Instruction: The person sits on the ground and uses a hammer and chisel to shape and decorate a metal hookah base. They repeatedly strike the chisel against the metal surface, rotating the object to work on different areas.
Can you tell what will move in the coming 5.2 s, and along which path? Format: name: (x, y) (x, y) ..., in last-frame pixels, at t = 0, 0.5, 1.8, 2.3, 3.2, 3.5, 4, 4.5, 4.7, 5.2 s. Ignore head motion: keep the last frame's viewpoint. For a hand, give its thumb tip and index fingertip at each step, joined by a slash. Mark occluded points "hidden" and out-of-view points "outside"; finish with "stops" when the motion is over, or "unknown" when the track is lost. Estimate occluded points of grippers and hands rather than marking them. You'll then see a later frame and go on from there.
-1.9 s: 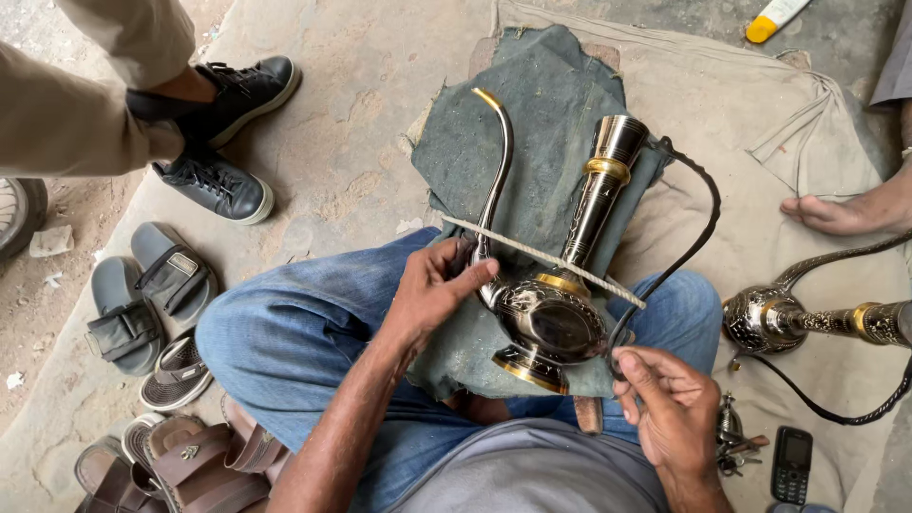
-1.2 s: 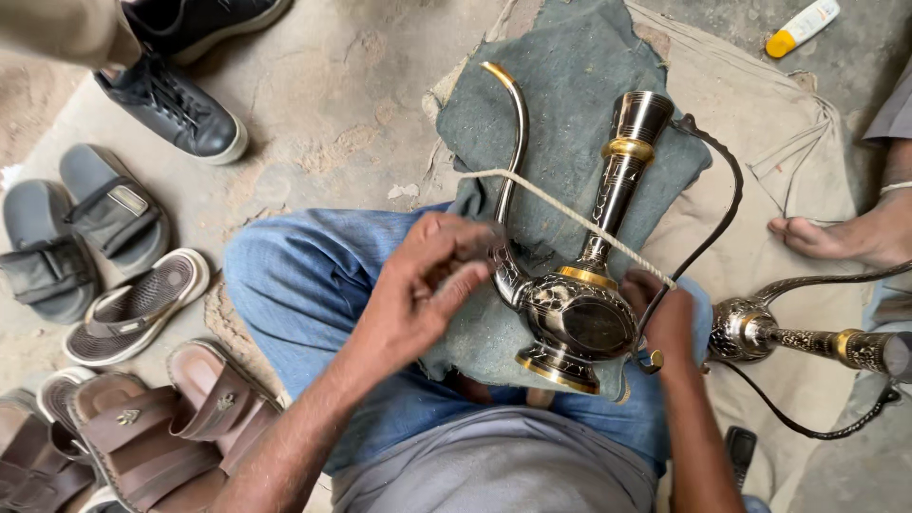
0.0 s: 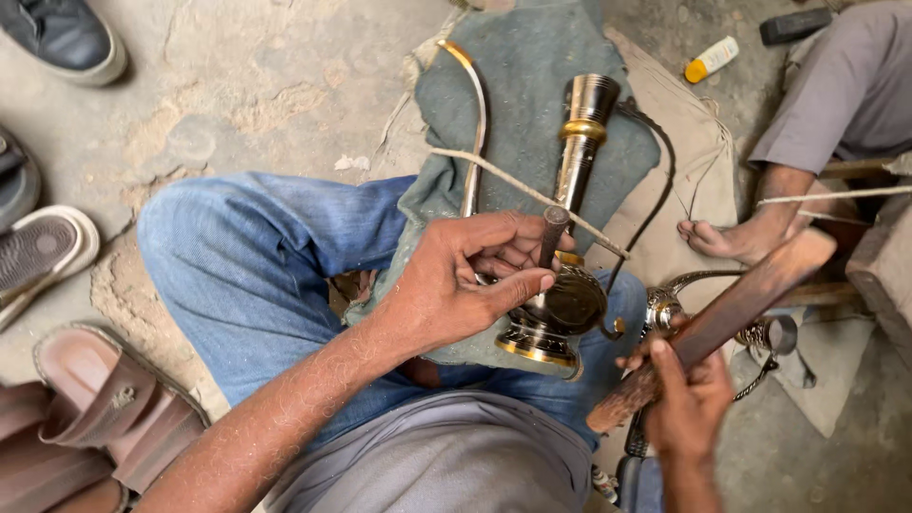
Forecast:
small metal chisel: (550, 245) (642, 252) (661, 343) (655, 367) (657, 355) (661, 351) (671, 334) (670, 318) (675, 310) (666, 297)
wooden mallet stick: (712, 331) (778, 310) (665, 444) (647, 473) (720, 486) (691, 462) (689, 437) (724, 443) (724, 439) (701, 400)
left hand: (549, 282)/(561, 241) (622, 293)/(645, 246) (628, 353)/(697, 349) (617, 361)/(681, 369) (618, 349)/(681, 351) (622, 345)/(689, 348) (630, 341)/(687, 334) (630, 330)/(680, 320) (634, 325)/(685, 313) (629, 313)/(678, 303)
right hand: (654, 350)/(668, 330) (702, 370)/(732, 333) (622, 467)/(646, 459) (624, 479)/(643, 482) (632, 469)/(646, 473) (635, 460)/(653, 467) (649, 445)/(669, 445) (652, 433)/(668, 428) (658, 429)/(675, 419) (661, 420)/(678, 411)

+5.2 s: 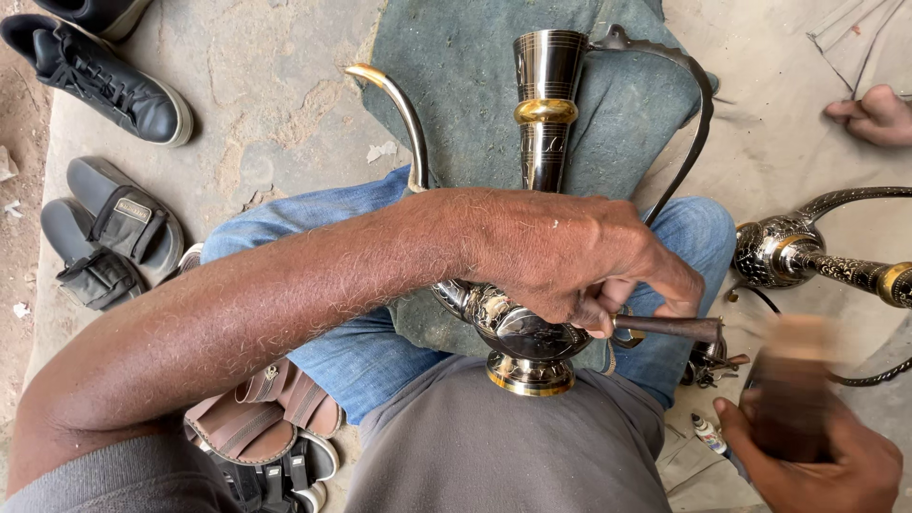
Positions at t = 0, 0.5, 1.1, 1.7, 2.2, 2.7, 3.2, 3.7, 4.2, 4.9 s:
small metal chisel: (661, 325) (658, 317) (642, 296) (630, 292) (615, 282) (606, 276) (598, 270) (584, 270) (565, 262) (549, 253)
wooden mallet stick: (791, 392) (829, 408) (837, 365) (840, 349) (789, 290) (817, 230) (803, 217) (769, 212) (746, 216) (750, 115)
left hand: (610, 347)/(677, 333) (606, 334)/(696, 303) (592, 321)/(665, 285) (584, 320)/(661, 274) (576, 317)/(640, 255) (568, 308)/(627, 251) (564, 310)/(615, 251) (558, 309)/(594, 249) (546, 307)/(573, 242) (532, 305)/(554, 230)
right hand: (730, 411)/(755, 402) (738, 395)/(752, 379) (741, 391)/(763, 390) (752, 368)/(783, 343) (735, 343)/(759, 350) (759, 345)/(796, 359) (759, 334)/(789, 347) (762, 316)/(785, 331) (748, 293)/(762, 315) (726, 271)/(727, 281)

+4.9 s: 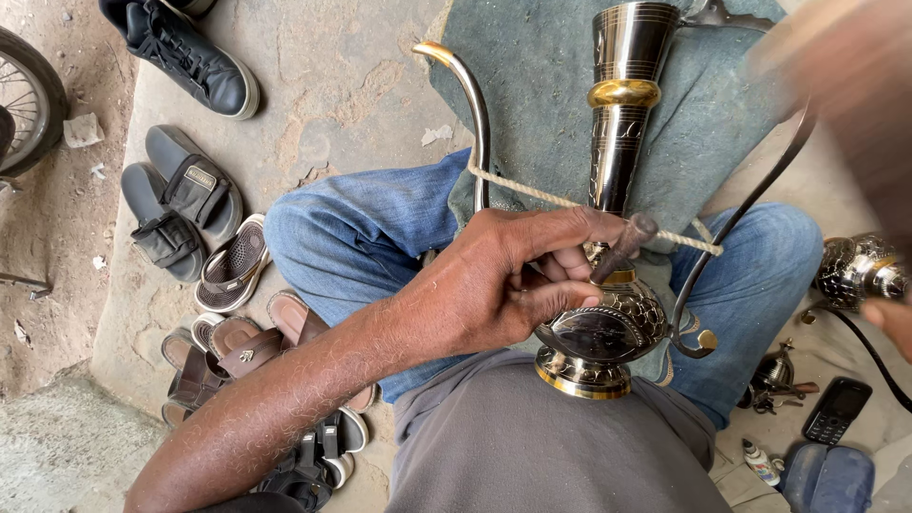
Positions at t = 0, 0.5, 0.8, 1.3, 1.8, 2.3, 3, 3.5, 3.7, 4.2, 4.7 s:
small metal chisel: (620, 251) (613, 257) (609, 254) (598, 261) (580, 258) (565, 264) (660, 318) (749, 357) (736, 365) (798, 311) (757, 327)
wooden mallet stick: (858, 114) (782, 231) (868, 114) (773, 242) (805, 166) (848, 121) (884, 479) outside (841, 430) (820, 377) (760, 353)
left hand: (595, 305)/(629, 226) (590, 308)/(623, 230) (586, 308)/(615, 233) (584, 312)/(607, 238) (573, 312)/(581, 241) (562, 317)/(561, 248) (641, 362)/(668, 314) (690, 371)/(779, 340) (690, 367)/(773, 343) (753, 378)/(814, 330) (727, 339)/(797, 312)
right hand: (808, 289)/(806, 301) (795, 268)/(787, 280) (798, 274)/(787, 286) (804, 289)/(798, 293) (816, 286)/(811, 282) (813, 289)/(813, 272) (776, 394)/(903, 356) (839, 464)/(894, 418) (806, 472)/(841, 425) (740, 392)/(764, 371) (708, 396)/(747, 354)

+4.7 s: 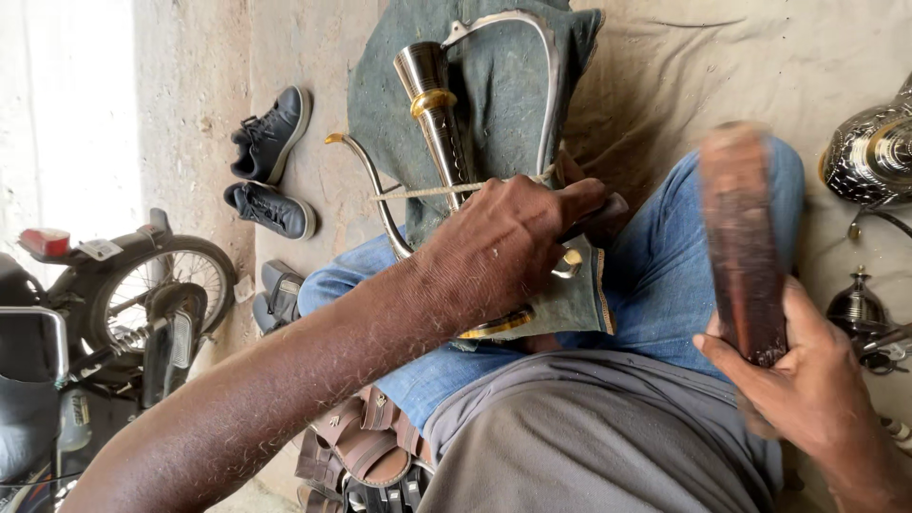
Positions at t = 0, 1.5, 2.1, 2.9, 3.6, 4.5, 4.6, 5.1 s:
small metal chisel: (591, 218) (601, 245) (607, 274) (608, 238) (608, 249) (574, 236) (560, 231) (573, 243)
wooden mallet stick: (745, 271) (716, 303) (717, 341) (720, 328) (718, 323) (792, 311) (831, 270) (748, 265)
left hand: (574, 240)/(617, 189) (569, 260)/(612, 220) (571, 263)/(623, 248) (570, 238)/(608, 211) (563, 255)/(610, 222) (549, 267)/(575, 226) (548, 264)/(565, 219) (555, 275)/(572, 227)
right hand: (708, 338)/(734, 278) (718, 375)/(741, 328) (713, 397)/(745, 349) (696, 365)/(707, 345) (705, 374)/(720, 350) (727, 380)/(750, 352) (751, 368)/(788, 330) (756, 341)/(778, 264)

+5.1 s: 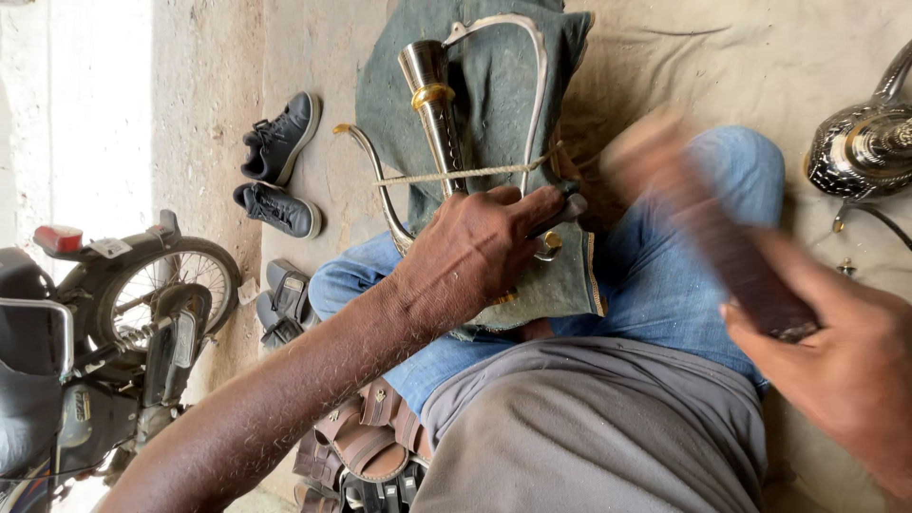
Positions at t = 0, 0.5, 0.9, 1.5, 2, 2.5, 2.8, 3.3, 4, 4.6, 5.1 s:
small metal chisel: (557, 215) (558, 227) (564, 237) (529, 211) (545, 211) (525, 221) (533, 218) (525, 211) (540, 236) (495, 206) (508, 218)
wooden mallet stick: (715, 235) (690, 269) (823, 278) (810, 292) (764, 183) (668, 232) (676, 234) (697, 227) (693, 241) (691, 216) (643, 207)
left hand: (541, 245)/(556, 201) (539, 254)/(559, 211) (538, 254)/(568, 217) (512, 241)/(525, 204) (512, 243)/(547, 186) (515, 254)/(523, 200) (513, 254)/(535, 198) (510, 241)/(525, 191) (510, 260)/(542, 215) (484, 243)/(493, 199) (489, 247)/(502, 200)
right hand: (724, 305)/(741, 232) (717, 322)/(742, 279) (715, 336)/(753, 297) (709, 322)/(744, 274) (697, 289)/(709, 259) (713, 292)/(729, 245) (715, 305)/(730, 251) (720, 300)/(738, 271) (701, 319)/(709, 274) (710, 283)/(729, 245) (691, 275)/(692, 240)

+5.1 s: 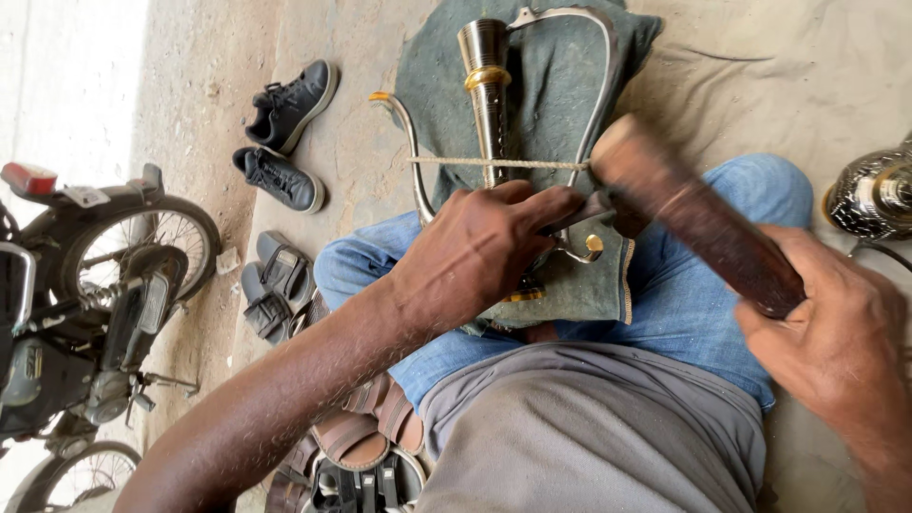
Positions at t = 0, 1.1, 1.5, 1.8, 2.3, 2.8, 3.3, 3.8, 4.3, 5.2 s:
small metal chisel: (576, 214) (570, 212) (583, 229) (585, 243) (578, 238) (544, 208) (536, 217) (544, 221) (540, 234) (423, 213)
wooden mallet stick: (701, 221) (831, 245) (733, 258) (716, 267) (849, 284) (864, 275) (835, 148) (858, 180) (863, 286) (736, 208)
left hand: (549, 242)/(573, 195) (547, 244)/(576, 199) (558, 252)/(591, 204) (554, 250)/(596, 211) (552, 256)/(586, 218) (539, 244)/(549, 206) (537, 246)/(544, 196) (534, 250)/(547, 201) (521, 255)/(535, 217) (438, 240)/(433, 213)
right hand: (742, 293)/(749, 259) (726, 320)/(755, 296) (725, 322)/(743, 279) (722, 323)/(741, 282) (741, 316)/(762, 301) (745, 306)/(773, 287) (786, 278)/(794, 213) (777, 278)/(788, 231) (765, 280)/(794, 232) (646, 272)/(668, 241)

